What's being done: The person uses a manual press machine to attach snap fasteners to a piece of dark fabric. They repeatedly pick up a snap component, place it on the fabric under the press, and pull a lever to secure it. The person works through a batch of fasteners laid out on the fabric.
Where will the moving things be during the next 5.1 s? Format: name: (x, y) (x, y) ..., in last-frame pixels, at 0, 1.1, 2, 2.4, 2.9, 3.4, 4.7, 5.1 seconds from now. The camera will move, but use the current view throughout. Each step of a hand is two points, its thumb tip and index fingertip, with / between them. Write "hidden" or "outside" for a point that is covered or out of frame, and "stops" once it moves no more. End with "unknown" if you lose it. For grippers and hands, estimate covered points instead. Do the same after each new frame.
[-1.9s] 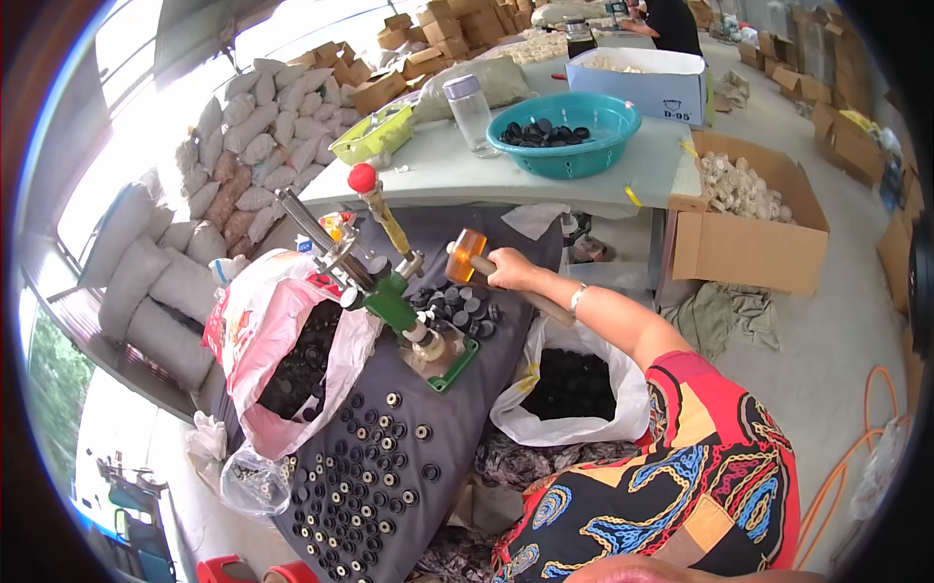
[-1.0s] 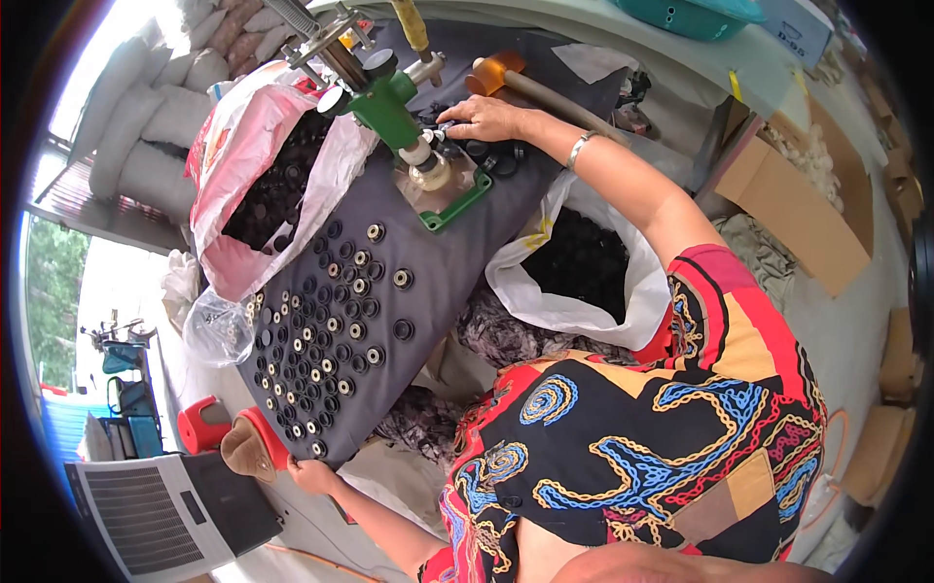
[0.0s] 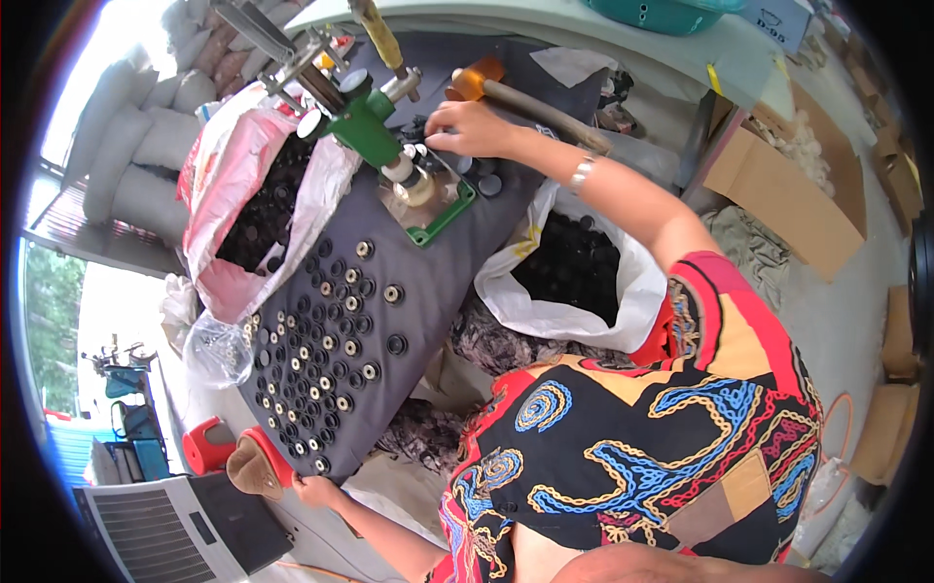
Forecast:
left hand: (300, 477)/(291, 469) (302, 478)/(296, 470) (299, 472)/(292, 464) (308, 476)/(300, 470) (309, 475)/(300, 467) (309, 473)/(300, 466) (315, 482)/(309, 476) (305, 470)/(297, 463)
right hand: (433, 147)/(434, 139) (427, 148)/(427, 144) (416, 131)/(391, 132) (424, 137)/(418, 130) (440, 132)/(430, 121) (429, 128)/(410, 121) (475, 156)/(449, 141) (493, 214)/(506, 187)

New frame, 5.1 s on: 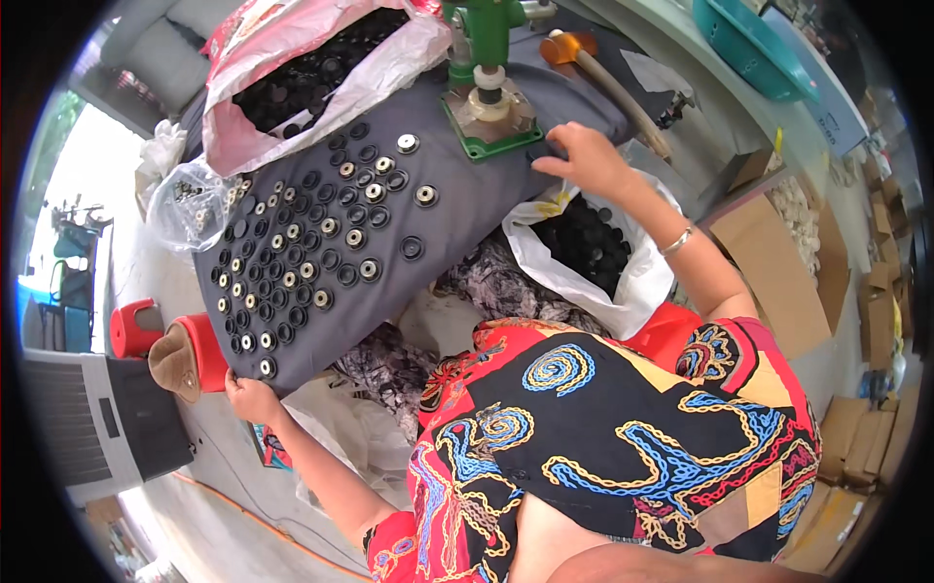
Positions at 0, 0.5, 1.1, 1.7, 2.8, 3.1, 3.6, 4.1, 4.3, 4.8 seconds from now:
orange-headed mallet with wooden handle: (595, 70) (595, 70) (595, 70) (595, 70) (590, 138) (438, 121) (440, 134) (462, 173) (471, 178) (600, 100)
left hand: (236, 380)/(229, 371) (241, 387)/(232, 376) (244, 384)/(234, 374) (238, 383)/(230, 372) (241, 378)/(232, 367) (241, 378)/(231, 368) (242, 381)/(233, 372) (239, 379)/(231, 369) (238, 378)/(231, 368) (297, 337)/(286, 319)
right hand: (541, 165)/(560, 147) (530, 170)/(524, 148) (440, 79)/(440, 74) (560, 218)/(560, 199) (605, 181)/(590, 134) (479, 153)/(440, 107) (479, 157)/(443, 116) (509, 211)/(468, 162) (515, 208)/(480, 160) (596, 125)/(595, 95)

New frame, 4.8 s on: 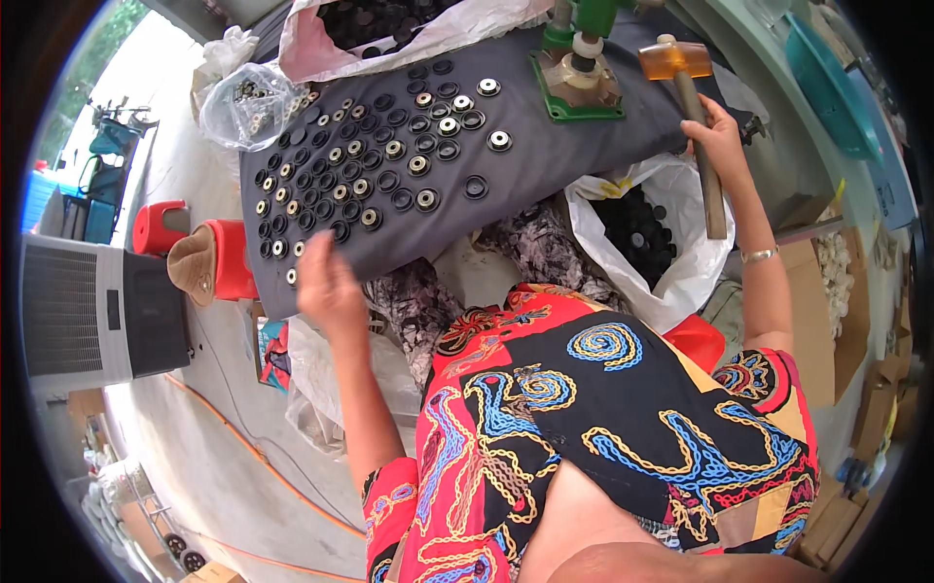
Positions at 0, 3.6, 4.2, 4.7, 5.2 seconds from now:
orange-headed mallet with wooden handle: (690, 99) (688, 67) stops
black round cap with metal insert: (499, 140) (497, 141) (496, 139) (492, 140) (556, 67)
left hand: (332, 253)/(325, 233) (493, 153)/(493, 134) (494, 155)/(492, 130) (489, 157)/(489, 133) (557, 85)/(534, 42)

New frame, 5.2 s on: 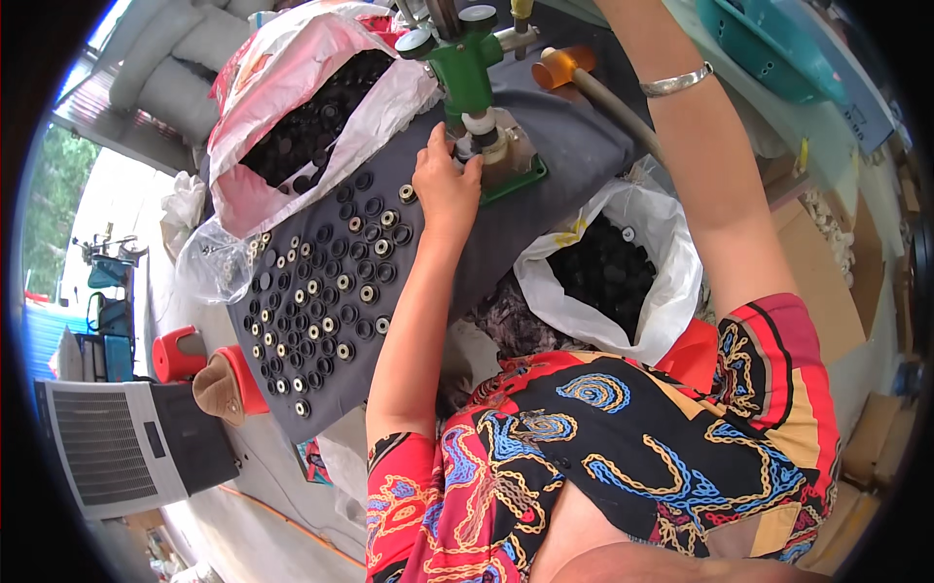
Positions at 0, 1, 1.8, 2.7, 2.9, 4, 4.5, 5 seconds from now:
press lever with red knob: (521, 9) (571, 90) hidden hidden hidden (541, 11) (590, 81) (563, 25)
black round cap with metal insert: (464, 147) (540, 112) stops
black round cap with metal insert: (407, 192) (407, 192) (407, 192) (412, 193) (412, 190) (479, 138) (480, 143) (516, 111)
left hand: (476, 159)/(439, 125) (400, 184)/(394, 163) (445, 234)/(444, 213) (414, 204)/(404, 181) (416, 195)/(406, 175) (500, 148)/(456, 108) (495, 148)/(449, 111) (370, 200)/(380, 185)
right hand: outside (626, 140)/(620, 148) outside outside outside outside (657, 87)/(639, 105) outside

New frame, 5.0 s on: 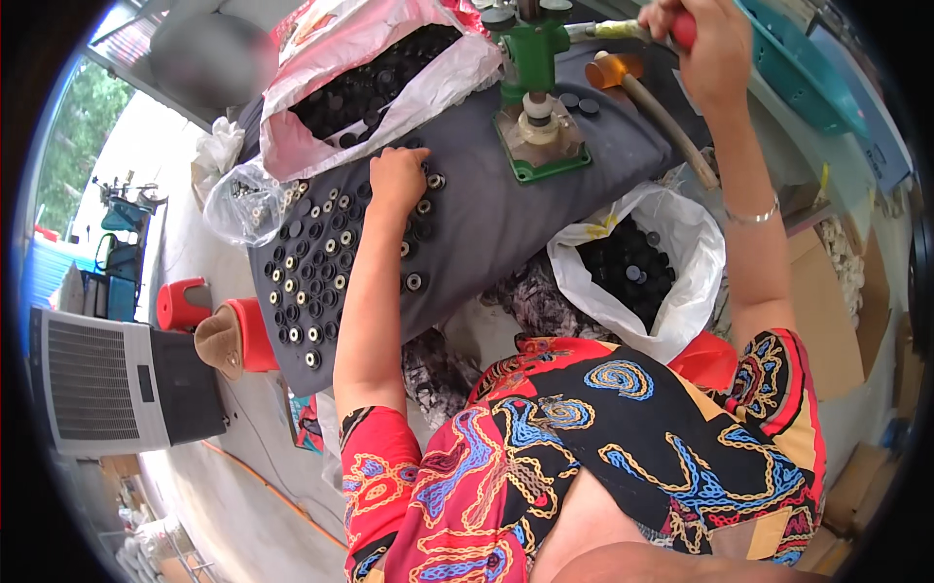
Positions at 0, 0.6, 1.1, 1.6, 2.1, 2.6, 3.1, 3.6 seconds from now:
press lever with red knob: (629, 29) (600, 23) (602, 21) (603, 20) (605, 18) (608, 16) (611, 15) (618, 13)
black round cap with metal insert: (435, 181) (438, 167) (432, 184) (439, 183) (483, 157) (470, 164) (484, 149) (533, 121)
left hand: (413, 168)/(425, 156) (440, 167)/(440, 147) (434, 187)/(430, 172) (439, 195)/(437, 174) (485, 158)/(487, 140) (472, 171)/(470, 151) (494, 158)/(478, 126) (549, 131)/(517, 91)
right hand: outside/(669, 8) outside outside outside outside outside outside outside

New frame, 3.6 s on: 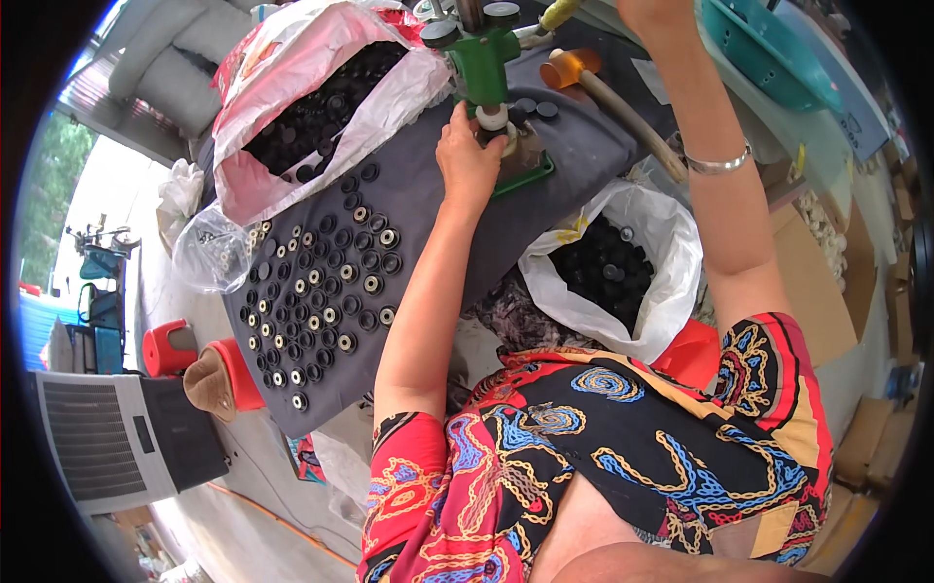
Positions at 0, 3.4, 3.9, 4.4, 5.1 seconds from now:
black round cap with metal insert: (388, 315) (393, 307) (392, 305) (392, 308) (486, 134)
left hand: (502, 140)/(465, 103) (402, 316)/(387, 306) (402, 315)/(386, 305) (398, 314)/(385, 304) (499, 141)/(467, 114)

